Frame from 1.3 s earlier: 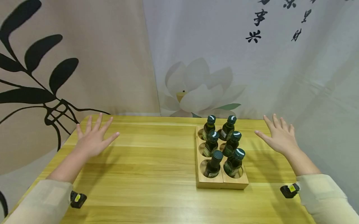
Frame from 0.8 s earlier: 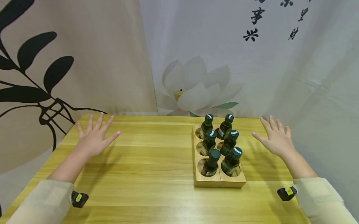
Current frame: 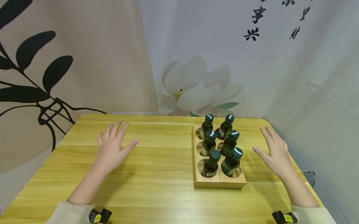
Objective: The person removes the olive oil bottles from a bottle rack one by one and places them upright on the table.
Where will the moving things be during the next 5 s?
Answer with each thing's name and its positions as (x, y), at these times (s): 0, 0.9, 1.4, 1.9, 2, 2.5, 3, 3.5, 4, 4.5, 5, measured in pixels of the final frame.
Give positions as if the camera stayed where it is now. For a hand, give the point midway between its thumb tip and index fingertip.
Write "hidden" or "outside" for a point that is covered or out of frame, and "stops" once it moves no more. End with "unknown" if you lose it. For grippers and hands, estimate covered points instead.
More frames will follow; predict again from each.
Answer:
small dark olive oil bottle with plain cap: (211, 166) (211, 166) (211, 166) (211, 166) (211, 166) (212, 166) (211, 166) (213, 162) (210, 152) (196, 136) (186, 123)
left hand: (130, 130) (173, 144) (191, 149) (208, 154) (210, 154) (215, 155) (215, 154) (217, 149) (212, 139) (198, 122) (187, 108)
right hand: (253, 136) (240, 160) (237, 167) (237, 169) stops

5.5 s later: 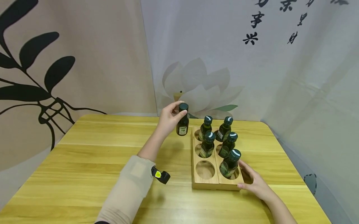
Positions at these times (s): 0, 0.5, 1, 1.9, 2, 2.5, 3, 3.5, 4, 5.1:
small dark olive oil bottle with plain cap: (182, 121) (181, 127) (180, 133) stops
green olive oil bottle with white-marked cap: (207, 146) (207, 146) (207, 146) (207, 146) (207, 146) (207, 146) (208, 146) (208, 146) (207, 143) (191, 140)
left hand: (183, 107) (180, 114) (179, 120) (184, 116) (187, 119) (205, 132) (210, 135) (209, 135) (208, 131) (193, 125)

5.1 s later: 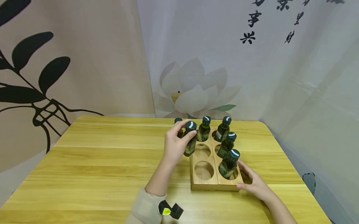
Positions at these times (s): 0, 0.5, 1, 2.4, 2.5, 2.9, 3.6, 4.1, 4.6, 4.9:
green olive oil bottle with white-marked cap: (190, 140) (177, 133) (166, 125) (162, 130) (162, 131) (162, 134) stops
left hand: (191, 125) (177, 118) (165, 109) (159, 115) (159, 117) (159, 120) (165, 110) (190, 113) (203, 115) (204, 116)

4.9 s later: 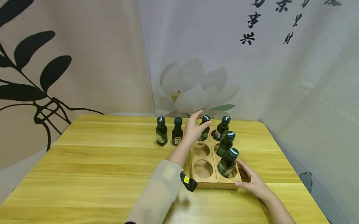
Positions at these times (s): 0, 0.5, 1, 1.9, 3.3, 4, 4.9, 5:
green olive oil bottle with white-marked cap: (204, 129) (204, 129) (204, 129) (203, 123) (165, 122) (146, 122) (141, 119) (142, 121)
left hand: (204, 115) (204, 116) (204, 117) (205, 108) (165, 106) (142, 105) (138, 103) (138, 105)

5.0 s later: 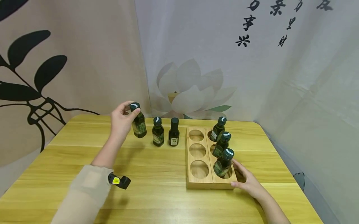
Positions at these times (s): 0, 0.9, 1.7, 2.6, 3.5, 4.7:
green olive oil bottle with white-marked cap: (139, 121) (141, 132) stops
left hand: (134, 105) (138, 118) (142, 109) (200, 135) (228, 151) (231, 143)

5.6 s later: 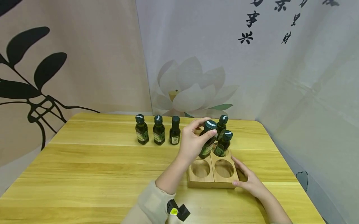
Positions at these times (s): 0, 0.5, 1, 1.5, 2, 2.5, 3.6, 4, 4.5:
green olive oil bottle with white-marked cap: (206, 141) (190, 135) (179, 133) (177, 139) (175, 146) stops
left hand: (211, 125) (193, 120) (182, 118) (177, 125) (174, 133) (175, 128) (223, 133) (225, 132) (226, 134)

